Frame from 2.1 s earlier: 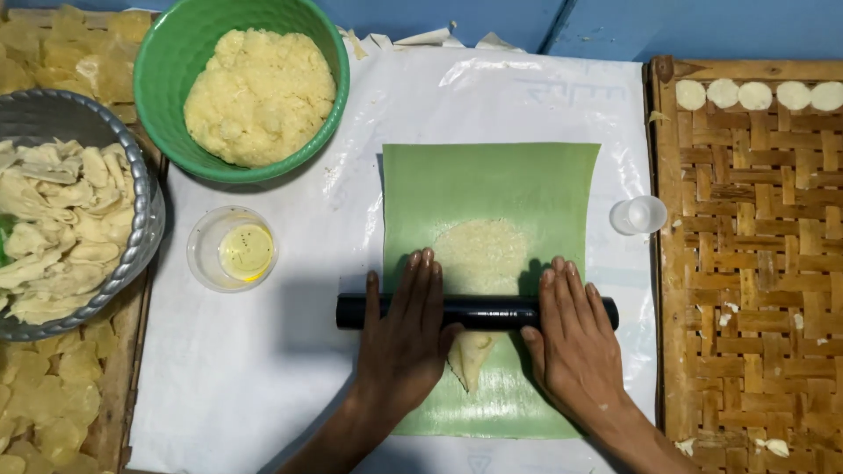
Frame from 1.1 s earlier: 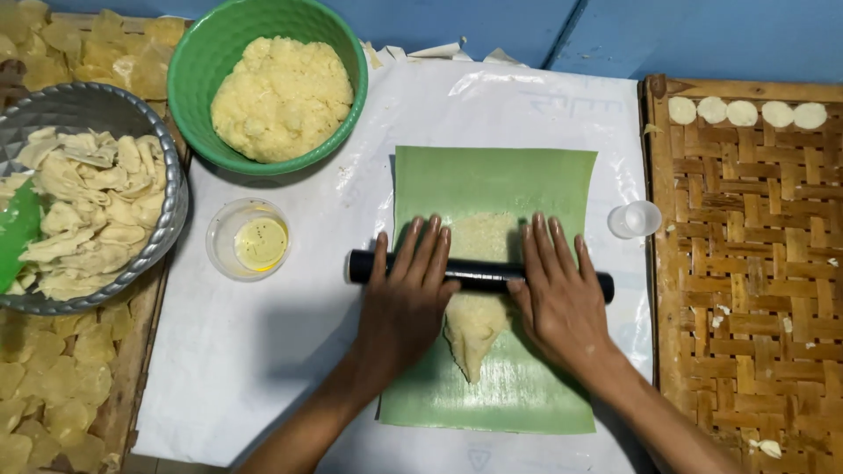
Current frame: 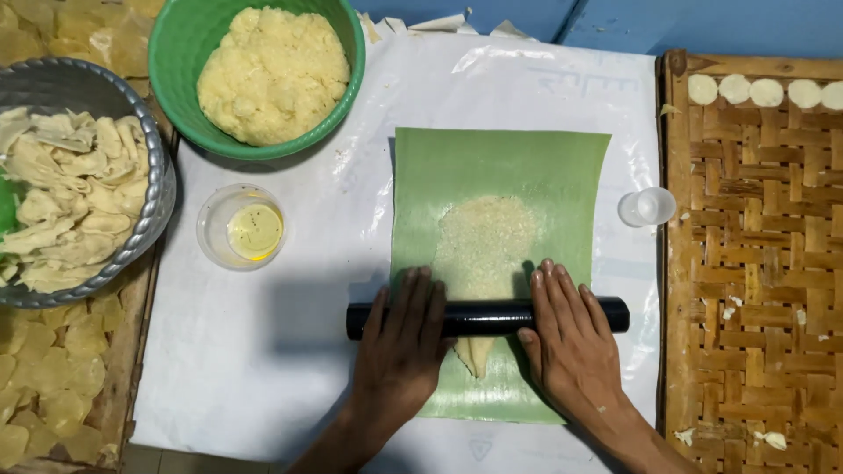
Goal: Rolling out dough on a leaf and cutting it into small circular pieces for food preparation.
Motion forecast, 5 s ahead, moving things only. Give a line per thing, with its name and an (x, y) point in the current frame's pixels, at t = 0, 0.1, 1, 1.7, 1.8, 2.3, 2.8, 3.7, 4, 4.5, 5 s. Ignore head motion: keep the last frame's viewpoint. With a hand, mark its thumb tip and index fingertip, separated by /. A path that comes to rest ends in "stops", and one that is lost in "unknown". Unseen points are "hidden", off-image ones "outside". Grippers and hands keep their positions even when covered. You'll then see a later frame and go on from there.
black rolling pin: (487, 319) (488, 311) (489, 259) (474, 218) (477, 218) (481, 275) (485, 221) (457, 239) (463, 267) (462, 234) (465, 220)
flattened sheet of pale dough: (483, 274) (482, 276) (485, 278) (482, 268) (483, 266) (482, 261) (485, 279) (470, 248) (464, 250) (463, 241) (469, 251)
left hand: (452, 328)/(441, 287) (457, 320)/(436, 265) (468, 222)/(437, 163) (458, 229)/(439, 191) (457, 177)/(435, 135) (440, 316)/(436, 262) (411, 279)/(399, 228) (411, 282)/(402, 232) (422, 293)/(419, 249) (428, 204)/(392, 148) (431, 193)/(398, 144)
right hand: (524, 325)/(537, 274) (523, 311)/(532, 258) (513, 218)/(537, 165) (506, 180)/(540, 125) (514, 187)/(548, 129) (522, 340)/(531, 283) (489, 372)/(466, 353) (524, 273)/(519, 265) (482, 258)/(477, 208) (467, 194)/(485, 129) (469, 170)/(487, 117)

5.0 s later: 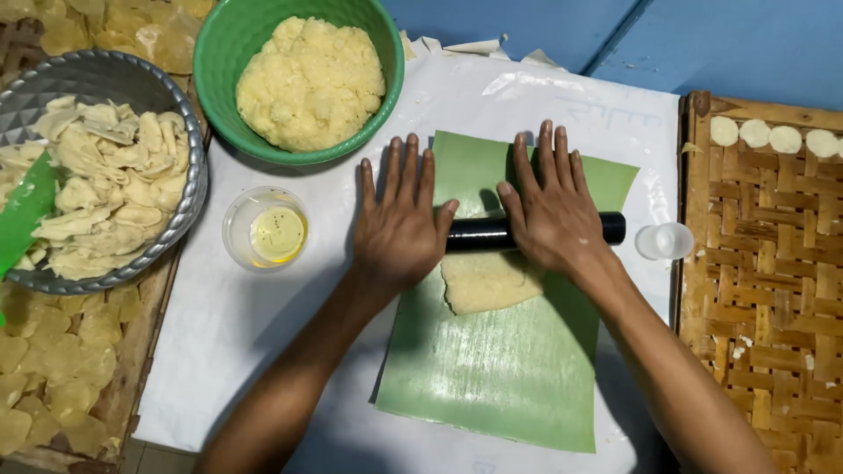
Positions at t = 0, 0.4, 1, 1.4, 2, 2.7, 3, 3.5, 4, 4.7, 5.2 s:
black rolling pin: (490, 233) (489, 243) (492, 215) (488, 244) (500, 279) (499, 298) (498, 277) (499, 251) (501, 276) (510, 305) (513, 299)
flattened sheet of pale dough: (491, 263) (491, 265) (494, 259) (493, 260) (501, 261) (499, 264) (499, 263) (498, 266) (497, 262) (500, 270) (504, 281)
left hand: (460, 203)/(430, 154) (464, 221)/(435, 165) (459, 166)/(429, 112) (460, 184)/(426, 118) (459, 296)/(450, 246) (438, 316)/(456, 270) (468, 273)/(451, 217) (467, 207)/(435, 148) (468, 254)/(441, 191) (460, 322)/(440, 266) (442, 302)/(454, 266)
right hand: (498, 185)/(517, 135) (500, 202)/(522, 146) (505, 148)/(539, 97) (525, 168)/(564, 112) (537, 286)/(559, 233) (546, 270)/(561, 216) (540, 234)/(558, 180) (539, 200)/(572, 145) (555, 248)/(581, 199) (554, 313)/(571, 258) (566, 319)/(571, 275)

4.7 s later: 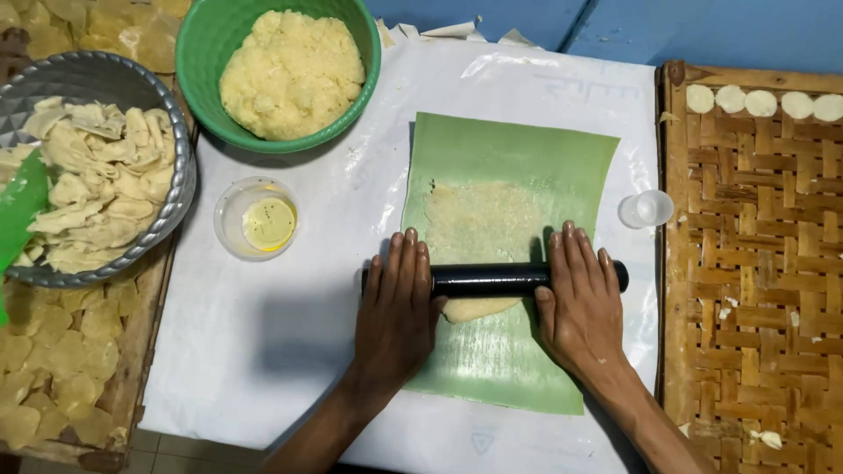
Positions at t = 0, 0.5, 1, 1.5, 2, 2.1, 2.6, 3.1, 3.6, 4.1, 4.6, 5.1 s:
black rolling pin: (494, 280) (496, 274) (498, 301) (491, 264) (494, 243) (496, 223) (504, 233) (490, 197) (486, 216) (494, 274) (495, 251) (502, 287)
flattened sheet of pale dough: (483, 248) (487, 257) (486, 244) (485, 244) (489, 241) (490, 224) (487, 221) (478, 218) (479, 219) (484, 233) (488, 233) (484, 239)
green banana leaf: (498, 262) (498, 262) (498, 262) (498, 262) (499, 252) (501, 233) (498, 232) (484, 233) (492, 234) stops
left hand: (446, 299)/(425, 245) (429, 281)/(438, 245) (437, 319)/(432, 275) (453, 228)/(429, 173) (460, 197)/(430, 139) (460, 177)/(430, 120) (465, 265)/(453, 217) (446, 215)/(431, 176) (454, 183)/(415, 131) (455, 315)/(447, 261) (450, 185)/(411, 137) (466, 313)/(448, 259)
right hand: (538, 286)/(553, 233) (549, 290)/(551, 247) (547, 305)/(548, 260) (540, 232)/(553, 181) (546, 198)/(564, 153) (551, 175)/(574, 128) (544, 156)/(569, 112) (564, 128)/(594, 93) (520, 162)/(539, 106) (543, 304)/(553, 250) (518, 192)/(538, 142) (526, 302)/(542, 241)

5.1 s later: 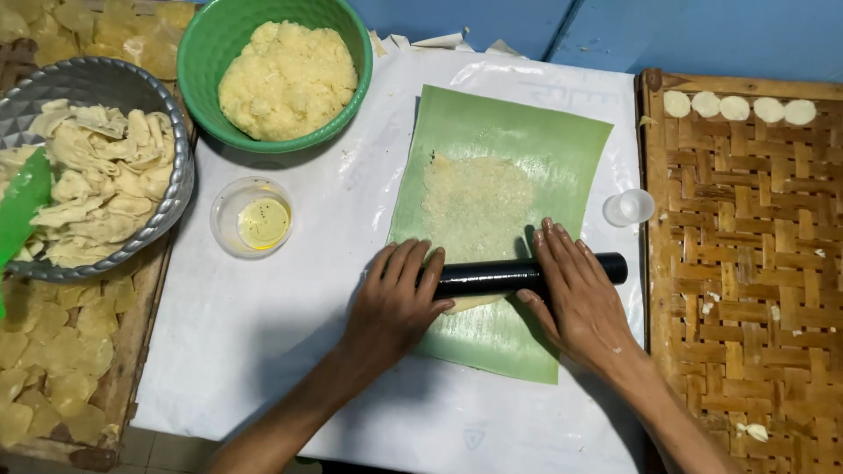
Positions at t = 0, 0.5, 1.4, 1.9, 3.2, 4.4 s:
black rolling pin: (495, 276) (474, 190) (468, 230) (469, 206) (469, 218) (471, 196)
flattened sheet of pale dough: (477, 230) (482, 235) (472, 207) (469, 205) (470, 213) (472, 205)
left hand: (461, 303)/(443, 250) (411, 254)/(392, 211) (428, 252)/(426, 213) (424, 183)/(419, 140) (435, 237)/(435, 202) (454, 144)/(411, 79)
right hand: (518, 292)/(532, 232) (520, 299)/(515, 289) (507, 211)/(502, 177) (493, 159)/(507, 112) (504, 212)/(518, 166) (489, 170)/(527, 120)

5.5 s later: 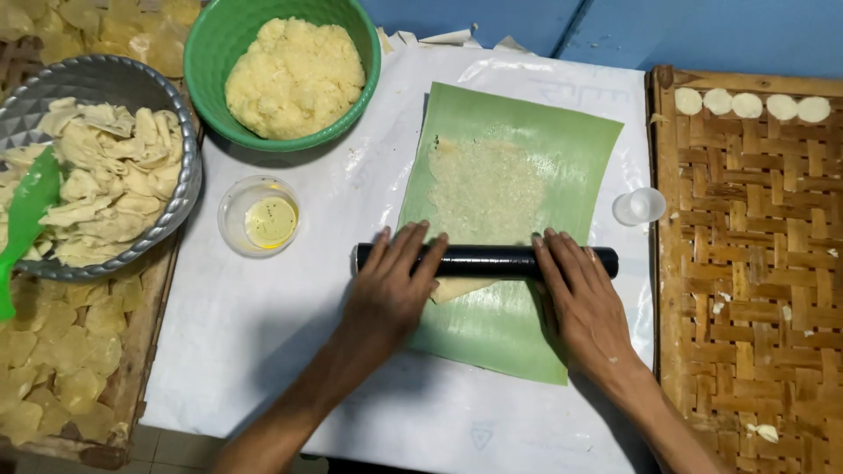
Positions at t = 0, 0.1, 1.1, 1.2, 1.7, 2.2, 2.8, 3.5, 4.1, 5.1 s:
black rolling pin: (486, 261) (488, 255) (485, 281) (484, 278) (487, 293) (492, 291) (489, 244) (494, 285) (496, 314) (430, 195)
flattened sheet of pale dough: (485, 215) (484, 212) (480, 231) (479, 230) (480, 229) (483, 228) (481, 235) (481, 231) (480, 241) (465, 219)
left hand: (436, 282)/(444, 234) (433, 273)/(443, 229) (432, 296)/(439, 251) (429, 287)/(439, 247) (444, 295)/(441, 251) (459, 284)/(444, 226) (466, 190)/(442, 136) (442, 289)/(435, 255) (458, 316)/(435, 257) (365, 262)/(344, 221)
right hand: (537, 284)/(534, 237) (541, 277)/(533, 231) (529, 304)/(532, 256) (537, 299)/(533, 253) (533, 313)/(542, 264) (531, 305)/(548, 252) (540, 201)/(557, 158) (539, 310)/(545, 279) (507, 325)/(525, 269) (421, 255)/(425, 248)

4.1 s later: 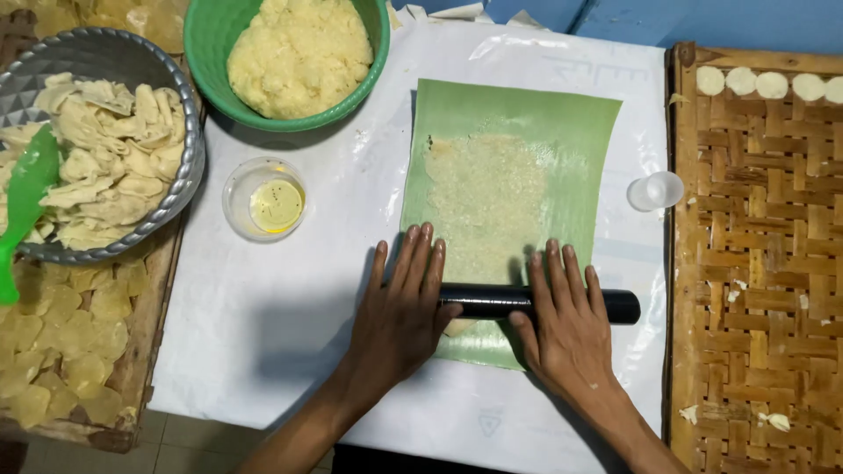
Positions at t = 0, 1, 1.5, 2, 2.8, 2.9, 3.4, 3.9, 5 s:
black rolling pin: (502, 302) (435, 180) (464, 225) (467, 213) (476, 241) (472, 238) (477, 255) (490, 264) (490, 243)
flattened sheet of pale dough: (486, 226) (471, 204) (466, 193) (468, 193) (480, 210) (473, 207) (476, 209) (484, 213) (484, 214)
left hand: (464, 303)/(440, 243) (369, 250)/(346, 208) (415, 265)/(409, 222) (419, 208)/(406, 169) (442, 251)/(424, 202) (433, 201)/(411, 146) (428, 242)/(411, 192) (409, 270)/(428, 246) (448, 232)/(433, 174)
right hand: (514, 311)/(533, 255) (426, 241)/(430, 234) (496, 228)/(489, 197) (474, 191)/(473, 151) (507, 242)/(497, 205) (515, 189)/(518, 150) (517, 239)/(526, 192) (505, 369)/(541, 278) (529, 224)/(535, 177)

